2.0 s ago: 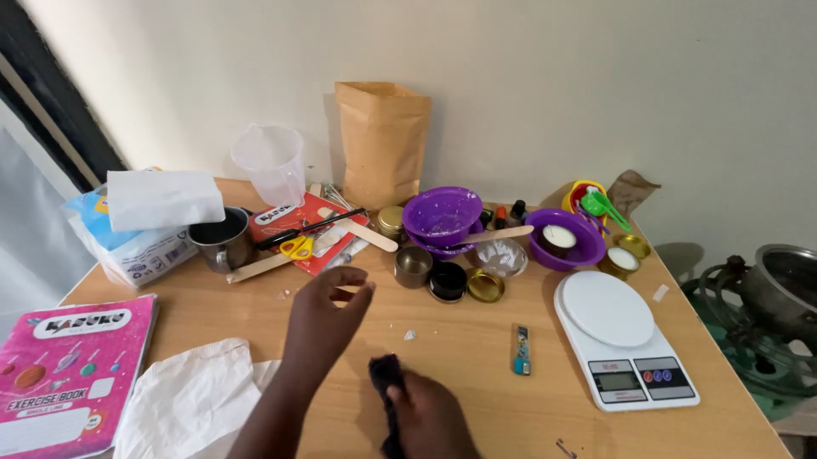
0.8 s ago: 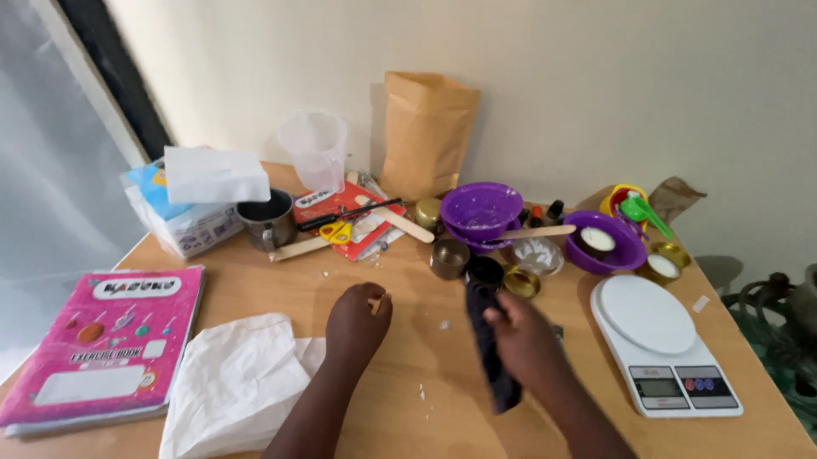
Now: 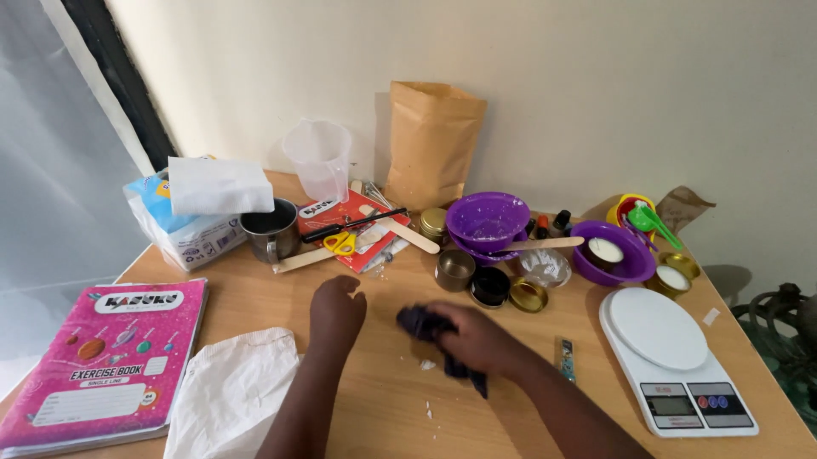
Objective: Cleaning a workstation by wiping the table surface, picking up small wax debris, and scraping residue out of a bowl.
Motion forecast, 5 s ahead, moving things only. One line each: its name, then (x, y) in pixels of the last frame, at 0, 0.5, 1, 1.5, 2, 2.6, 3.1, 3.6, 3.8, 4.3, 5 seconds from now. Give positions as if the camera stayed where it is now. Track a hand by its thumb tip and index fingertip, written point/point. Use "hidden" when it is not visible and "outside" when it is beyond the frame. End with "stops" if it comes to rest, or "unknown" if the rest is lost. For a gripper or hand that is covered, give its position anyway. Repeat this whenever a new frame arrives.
dark wiping cloth: (440, 342) (388, 299) (403, 297) (401, 312) (403, 319) (337, 308) (365, 293) (267, 313) (257, 375) (301, 317) (330, 331)
crumpled white paper towel: (232, 393) (232, 393) (232, 393) (232, 393) (232, 393) (269, 382) (239, 375) (184, 348) (190, 282) (176, 273) (197, 282)
left hand: (358, 296)/(357, 284) (388, 257)/(390, 244) (375, 233)/(379, 230) (331, 266)/(332, 251) (337, 317)/(347, 297) (288, 425)/(272, 380) (214, 406)/(227, 371) (169, 371)/(177, 351) (179, 320)/(183, 286) (165, 315)/(163, 272) (193, 314)/(197, 284)
right hand: (439, 336)/(419, 311) (399, 307)/(380, 290) (399, 272)/(392, 257) (406, 311)/(380, 294) (402, 317)/(376, 306) (367, 300)/(315, 300) (358, 284)/(338, 260) (271, 324)/(235, 305) (285, 360)/(226, 390) (309, 315)/(270, 299) (358, 326)/(337, 363)

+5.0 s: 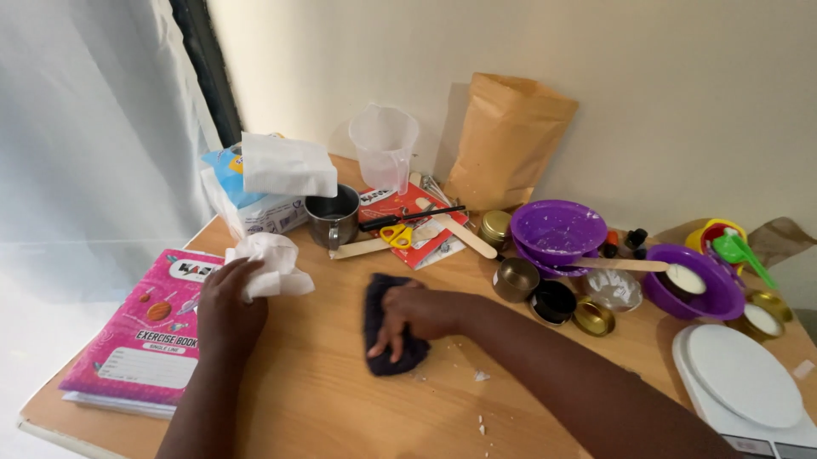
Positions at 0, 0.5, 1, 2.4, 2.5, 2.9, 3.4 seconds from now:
dark wiping cloth: (387, 329) (488, 362) (388, 334) (591, 378) (614, 395) (510, 370) (456, 375)
crumpled white paper towel: (271, 265) (313, 266) (316, 258) (319, 265) (323, 271) (334, 268) (334, 269)
left hand: (256, 293)/(262, 264) (321, 284)/(315, 266) (330, 284)/(322, 274) (333, 278)/(322, 278) (333, 279)/(323, 285) (331, 279)/(322, 287) (333, 275)/(321, 276)
right hand: (414, 327)/(391, 363) (505, 359)/(463, 347) (407, 343)/(369, 328) (589, 382)/(571, 339) (605, 378)/(592, 340) (510, 353)/(506, 323) (474, 381)/(437, 375)

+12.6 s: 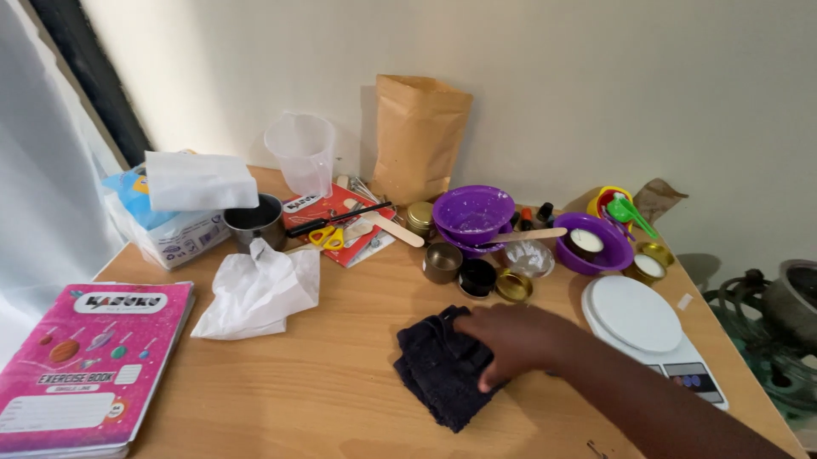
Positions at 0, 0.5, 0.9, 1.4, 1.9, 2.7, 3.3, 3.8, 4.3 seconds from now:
dark wiping cloth: (447, 366) (455, 349) (482, 428) (379, 371) (468, 444) (358, 384) (431, 354) (353, 336) (506, 457)
small white wax scraps: hidden hidden (299, 371) (258, 297) (279, 305) (255, 302) (257, 306) (254, 301) (252, 300)
right hand: (477, 375)/(456, 328) (390, 393)/(427, 327) outside/(476, 440) (350, 396)/(378, 343) outside/(473, 446) (355, 424)/(353, 371) (407, 360)/(437, 318) (344, 355)/(346, 312) outside

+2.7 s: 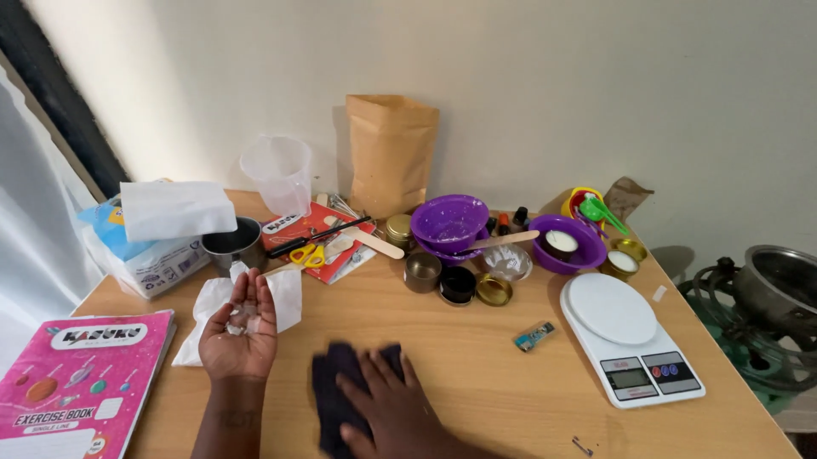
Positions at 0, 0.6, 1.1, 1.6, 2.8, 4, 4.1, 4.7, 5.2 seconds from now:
dark wiping cloth: (347, 393) (418, 357) (340, 346) (501, 455) (507, 427) (623, 456) outside (656, 448) (658, 440)
small white wax scraps: (241, 320) (243, 323) (240, 319) (237, 317) (261, 321) (359, 325) (430, 341) (554, 399) (566, 392)
left hand: (232, 305)/(243, 276) (233, 306)/(244, 277) (228, 305)/(239, 275) (224, 306)/(236, 275) (250, 307)/(264, 279) (356, 311)/(366, 307) (439, 326)/(447, 331) (550, 383)/(569, 388) (564, 381)/(581, 382)
right hand: (346, 432)/(342, 380) (395, 365)/(422, 322) (332, 365)/(332, 323) outside (507, 450)/(490, 421) outside/(609, 434) outside/(637, 432) outside/(643, 416) outside/(643, 414)

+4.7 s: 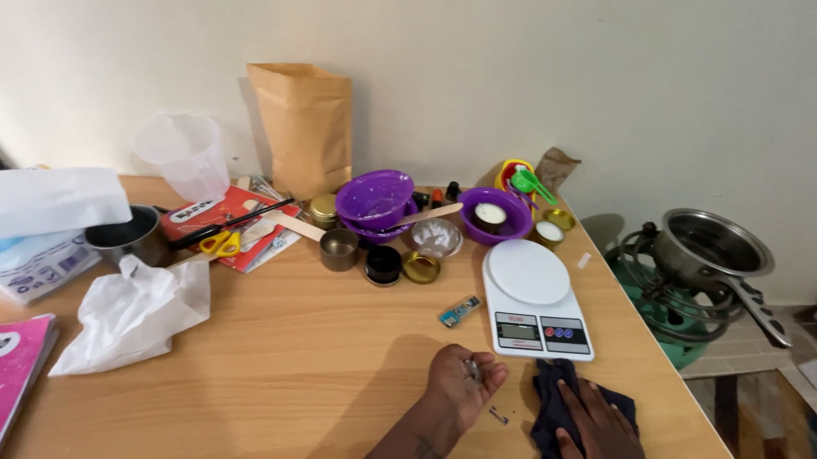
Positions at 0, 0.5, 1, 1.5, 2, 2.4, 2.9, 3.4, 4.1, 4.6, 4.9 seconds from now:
dark wiping cloth: (572, 408) (575, 400) (587, 404) (566, 398) (440, 384) (324, 381) (446, 423) (555, 431) (273, 380) (337, 415) (449, 412)
small white wax scraps: (472, 371) (483, 364) (484, 361) (499, 359) (275, 315) (263, 314) (252, 316) (259, 319) (209, 312) (213, 314) (216, 316)
white digital kitchen scale: (535, 298) (535, 298) (535, 298) (548, 291) stops
left hand: (469, 356)/(486, 360) (482, 353)/(496, 353) (482, 347)/(497, 348) (497, 343)/(504, 343) (281, 298)/(287, 302) (259, 299)/(267, 301) (249, 300)/(253, 301) (257, 304)/(263, 304) (205, 297)/(210, 293) (210, 299)/(214, 293) (211, 302)/(216, 295)
right hand: (558, 428)/(562, 380) (557, 424)/(563, 377) (571, 428)/(580, 382) (550, 414)/(559, 364) (421, 411)/(421, 350) (298, 407)/(290, 352) outside/(411, 438) (520, 453)/(533, 391) (221, 435)/(225, 358) (351, 452)/(305, 447) (438, 449)/(421, 400)

